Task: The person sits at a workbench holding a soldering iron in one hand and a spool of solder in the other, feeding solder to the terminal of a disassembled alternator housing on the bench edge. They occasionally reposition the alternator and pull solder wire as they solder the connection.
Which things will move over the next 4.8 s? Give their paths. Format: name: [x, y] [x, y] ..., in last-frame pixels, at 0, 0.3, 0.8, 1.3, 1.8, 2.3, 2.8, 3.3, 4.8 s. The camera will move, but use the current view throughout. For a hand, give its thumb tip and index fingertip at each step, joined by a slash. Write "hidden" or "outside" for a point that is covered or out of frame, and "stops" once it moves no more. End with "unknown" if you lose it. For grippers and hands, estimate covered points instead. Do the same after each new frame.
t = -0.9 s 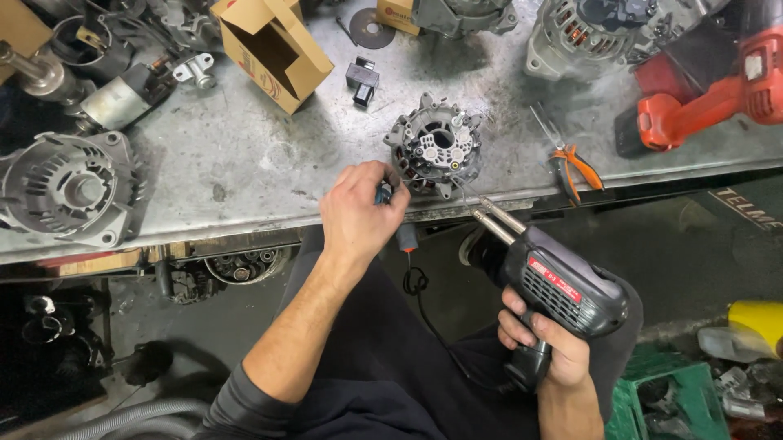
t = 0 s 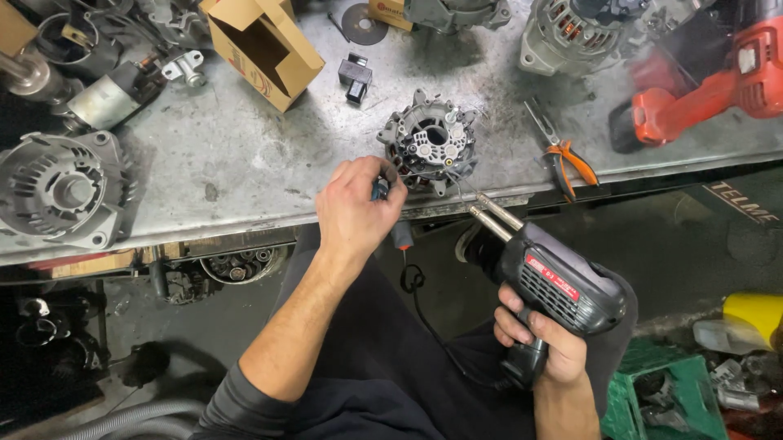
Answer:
black soldering gun: [554, 284] [552, 282] [555, 283] [553, 283] [561, 287] [568, 288] [570, 289] [567, 285] [549, 318]
blue spool of solder wire: [380, 188] [381, 188] [380, 187] [379, 186] [376, 185] [355, 187] [399, 190] [402, 189] [372, 201]
left hand: [395, 181]/[387, 177] [395, 180]/[389, 176] [397, 181]/[389, 176] [395, 180]/[386, 175] [393, 178]/[384, 172] [382, 171]/[364, 171] [442, 187]/[372, 151] [436, 193]/[375, 139] [390, 197]/[389, 185]
right hand: [537, 320]/[521, 273] [537, 319]/[519, 272] [538, 320]/[522, 273] [538, 321]/[522, 271] [547, 326]/[518, 291] [554, 329]/[532, 270] [552, 324]/[531, 269] [551, 323]/[531, 270] [493, 319]/[549, 280]

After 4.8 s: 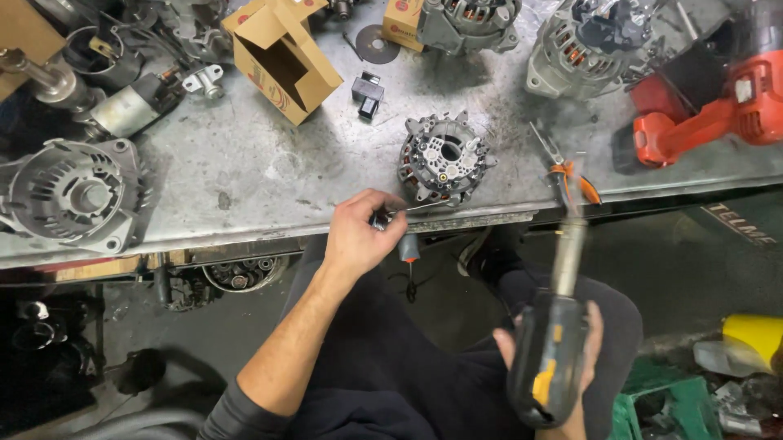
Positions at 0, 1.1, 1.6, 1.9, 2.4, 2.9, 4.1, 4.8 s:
black soldering gun: [553, 336] [634, 324] [599, 309] [597, 313] [598, 304] [601, 302] [645, 220] [660, 223]
blue spool of solder wire: [382, 218] [359, 237] [352, 240] [356, 242] [354, 242] [350, 245] [342, 243] [343, 245]
left hand: [399, 215]/[398, 203] [383, 233]/[382, 224] [376, 234]/[376, 226] [379, 236]/[377, 228] [378, 237]/[378, 228] [373, 239]/[374, 230] [366, 237]/[366, 229] [367, 237]/[367, 227]
right hand: [498, 336]/[553, 298] [572, 343]/[577, 307] [562, 332]/[551, 309] [565, 341]/[546, 315] [561, 323]/[547, 301] [568, 316]/[551, 297] [590, 233]/[597, 219] [608, 237]/[608, 220]

